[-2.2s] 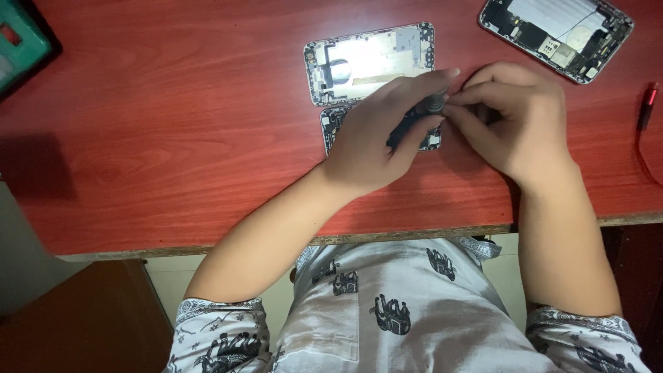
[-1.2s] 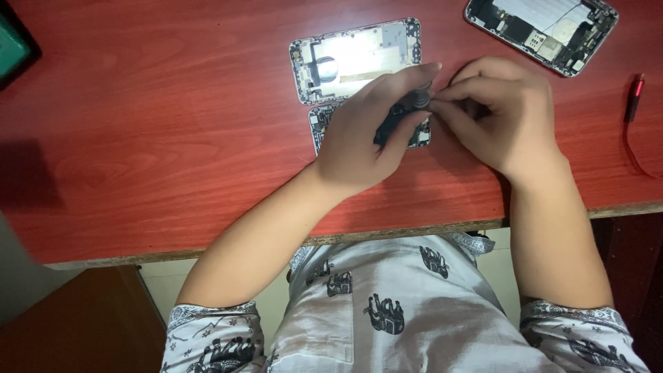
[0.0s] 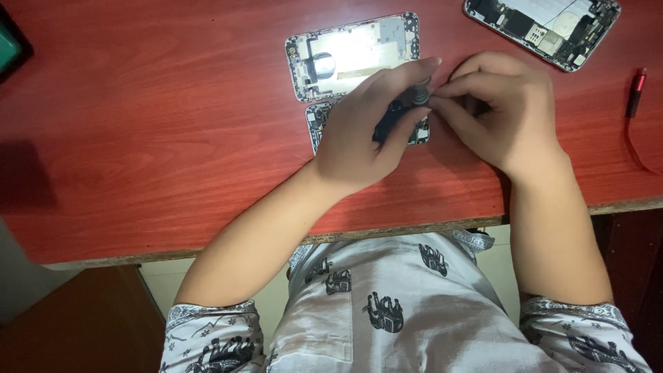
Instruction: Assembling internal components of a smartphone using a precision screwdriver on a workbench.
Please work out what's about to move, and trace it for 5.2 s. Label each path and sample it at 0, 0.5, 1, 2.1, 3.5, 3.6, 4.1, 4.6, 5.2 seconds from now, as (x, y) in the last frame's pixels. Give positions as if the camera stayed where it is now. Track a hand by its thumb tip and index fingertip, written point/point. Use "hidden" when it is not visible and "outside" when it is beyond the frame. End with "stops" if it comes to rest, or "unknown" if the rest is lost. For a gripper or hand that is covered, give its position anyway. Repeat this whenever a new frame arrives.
grey precision screwdriver: (421, 95) (421, 95) (420, 95) (421, 95) (422, 96) (421, 95) (419, 94) (419, 94) (435, 123)
left hand: (419, 108)/(430, 67) (420, 108)/(431, 67) (420, 107)/(431, 66) (419, 106)/(431, 65) (420, 106)/(435, 66) (421, 106)/(436, 67) (418, 105)/(430, 66) (419, 106)/(431, 66) (406, 128)/(467, 139)

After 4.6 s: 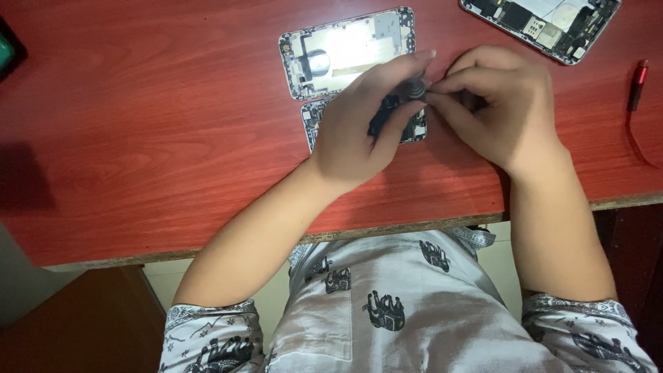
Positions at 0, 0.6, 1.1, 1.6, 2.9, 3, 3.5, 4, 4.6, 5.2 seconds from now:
grey precision screwdriver: (414, 89) (430, 119) (427, 115) (432, 106) (410, 76) stops
left hand: (414, 101)/(426, 60) (401, 124)/(463, 134) (404, 123)/(456, 124) (425, 120)/(446, 83) (413, 100)/(409, 40) (413, 99)/(408, 40) (413, 97)/(409, 41) stops
right hand: (430, 90)/(435, 97) (428, 94)/(435, 98) (426, 99)/(435, 98) (453, 100)/(445, 103) (435, 117)/(438, 121) stops

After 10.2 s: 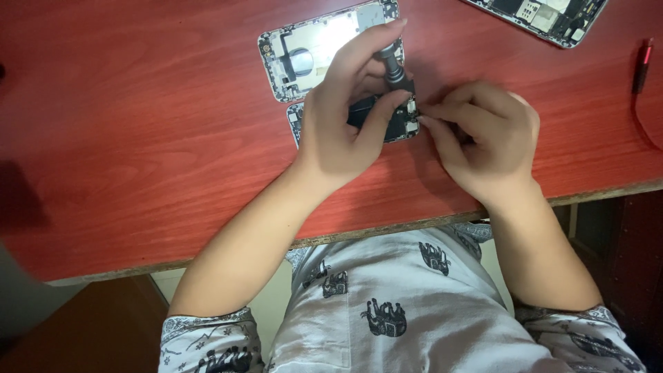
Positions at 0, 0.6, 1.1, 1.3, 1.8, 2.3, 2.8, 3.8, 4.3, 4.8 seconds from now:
grey precision screwdriver: (395, 72) (398, 82) (398, 85) (404, 89) (389, 78) (400, 82) (429, 133) (385, 80) (403, 96) (356, 70)
left hand: (395, 89)/(396, 31) (404, 99)/(391, 45) (405, 105)/(393, 50) (409, 108)/(401, 53) (397, 96)/(382, 43) (404, 101)/(404, 53) (423, 137)/(468, 143) (395, 96)/(374, 42) (407, 114)/(391, 63) (370, 87)/(339, 33)
right hand: (427, 108)/(426, 114) (422, 117)/(425, 118) (429, 111)/(436, 115) (429, 112)/(438, 115) (438, 113)/(439, 121) (422, 123)/(427, 132) (435, 120)/(446, 141) (426, 121)/(432, 126) stops

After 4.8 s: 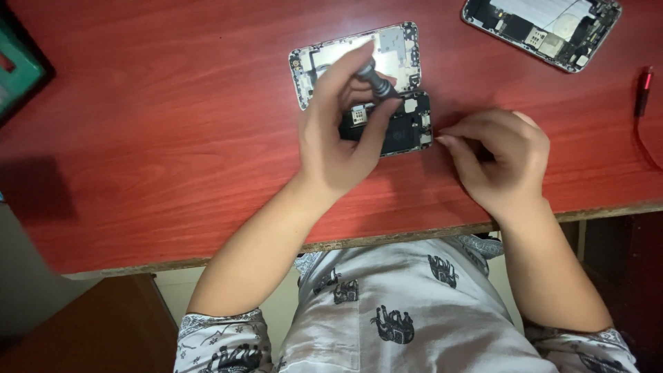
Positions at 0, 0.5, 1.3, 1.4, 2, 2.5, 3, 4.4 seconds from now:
grey precision screwdriver: (380, 85) (406, 102) (403, 101) (402, 101) (400, 100) (425, 120) (416, 121) (427, 155)
left hand: (391, 101)/(368, 52) (409, 118)/(409, 77) (386, 144)/(450, 131) (379, 136)/(447, 123) (401, 110)/(399, 76) (424, 130)/(428, 96) (419, 131)/(419, 102) (391, 150)/(451, 159)
right hand: (443, 131)/(447, 139) (434, 134)/(441, 144) (445, 131)/(446, 143) (442, 132)/(442, 144) (420, 163)/(425, 164) (435, 138)/(443, 141) (453, 132)/(449, 141) (449, 138)/(446, 144)

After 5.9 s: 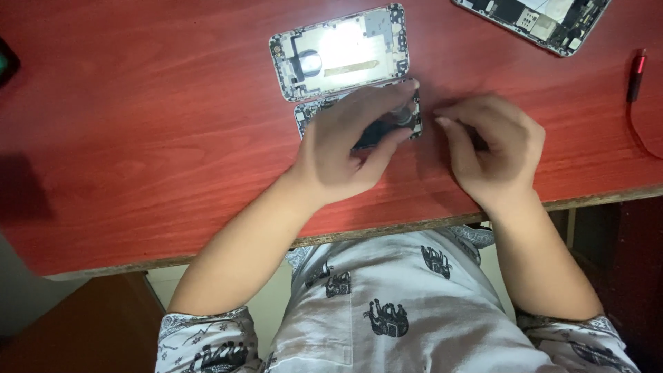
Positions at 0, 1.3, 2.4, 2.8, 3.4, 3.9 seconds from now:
grey precision screwdriver: (403, 115) hidden (409, 120) (423, 154) (418, 140) (398, 104)
left hand: (404, 126)/(408, 89) (390, 139)/(443, 138) (409, 131)/(419, 96) (416, 153)/(446, 157) (392, 148)/(448, 145) (399, 122)/(399, 75)
right hand: (446, 114)/(441, 121) (444, 121)/(437, 131) (431, 121)/(432, 125) (444, 129)/(437, 130) (432, 123)/(432, 129) (430, 123)/(431, 125)

